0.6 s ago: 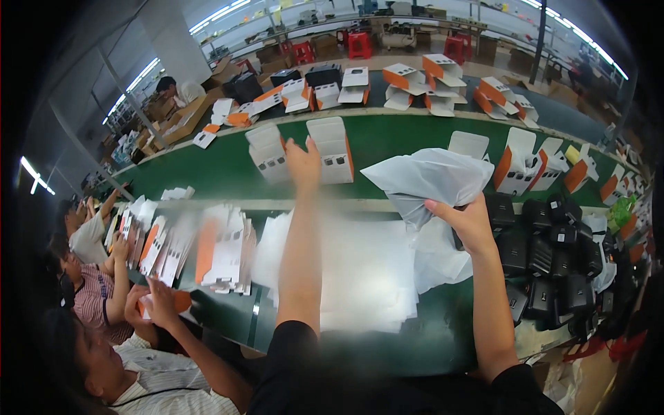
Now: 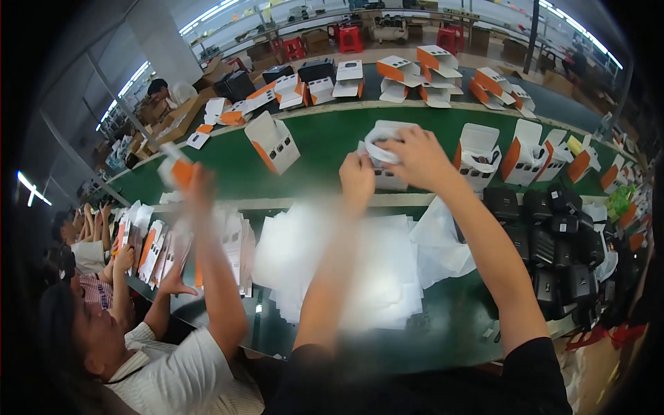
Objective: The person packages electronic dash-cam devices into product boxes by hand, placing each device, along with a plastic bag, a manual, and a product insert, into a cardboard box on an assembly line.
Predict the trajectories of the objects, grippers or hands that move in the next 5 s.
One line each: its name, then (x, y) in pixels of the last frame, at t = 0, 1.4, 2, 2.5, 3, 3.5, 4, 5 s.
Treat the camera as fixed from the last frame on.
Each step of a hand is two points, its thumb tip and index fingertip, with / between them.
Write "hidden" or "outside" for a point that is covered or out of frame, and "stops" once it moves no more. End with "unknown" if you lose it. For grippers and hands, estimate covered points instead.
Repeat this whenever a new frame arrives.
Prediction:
black device wrapped in a white bag: (386, 145) (484, 181) stops
white and orange product box: (388, 169) (474, 185) stops
black device with orange buttons: hidden (473, 227) (456, 232) (473, 231) (442, 247) (476, 243) (447, 268) (413, 245)
thin white plastic bag: hidden hidden (387, 230) (417, 240) (410, 265) (417, 254) (414, 261) (415, 256)
left hand: (363, 154)/(365, 161) (385, 249)/(373, 245) (385, 242)/(381, 240) (400, 259)/(393, 255) (393, 256)/(402, 252) (393, 250)/(390, 244) (387, 256)/(383, 250) (387, 235)/(393, 239)
right hand: (392, 169)/(389, 150) (475, 243)/(468, 205) (468, 228)/(450, 219) (485, 228)/(454, 220) (445, 249)/(431, 240) (508, 234)/(468, 223) (443, 273)/(436, 252) (440, 211)/(434, 213)

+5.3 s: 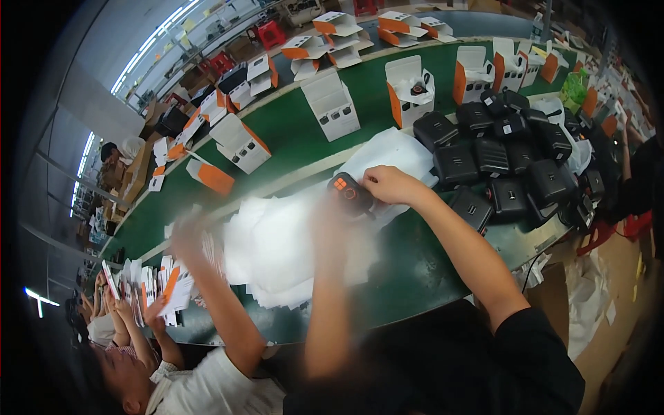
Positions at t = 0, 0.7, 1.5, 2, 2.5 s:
black device with orange buttons: (350, 195) (392, 145) (364, 93) stops
thin white plastic bag: (355, 205) (397, 138) (358, 95) stops
left hand: (336, 194)/(339, 200) (360, 126)/(361, 135) (332, 143)/(328, 144) (318, 214)/(312, 209) (330, 219)/(324, 217)
right hand: (360, 184)/(370, 188) (399, 171)/(394, 120) (425, 110)/(416, 107) (450, 144)/(428, 114) (441, 137)/(421, 103)

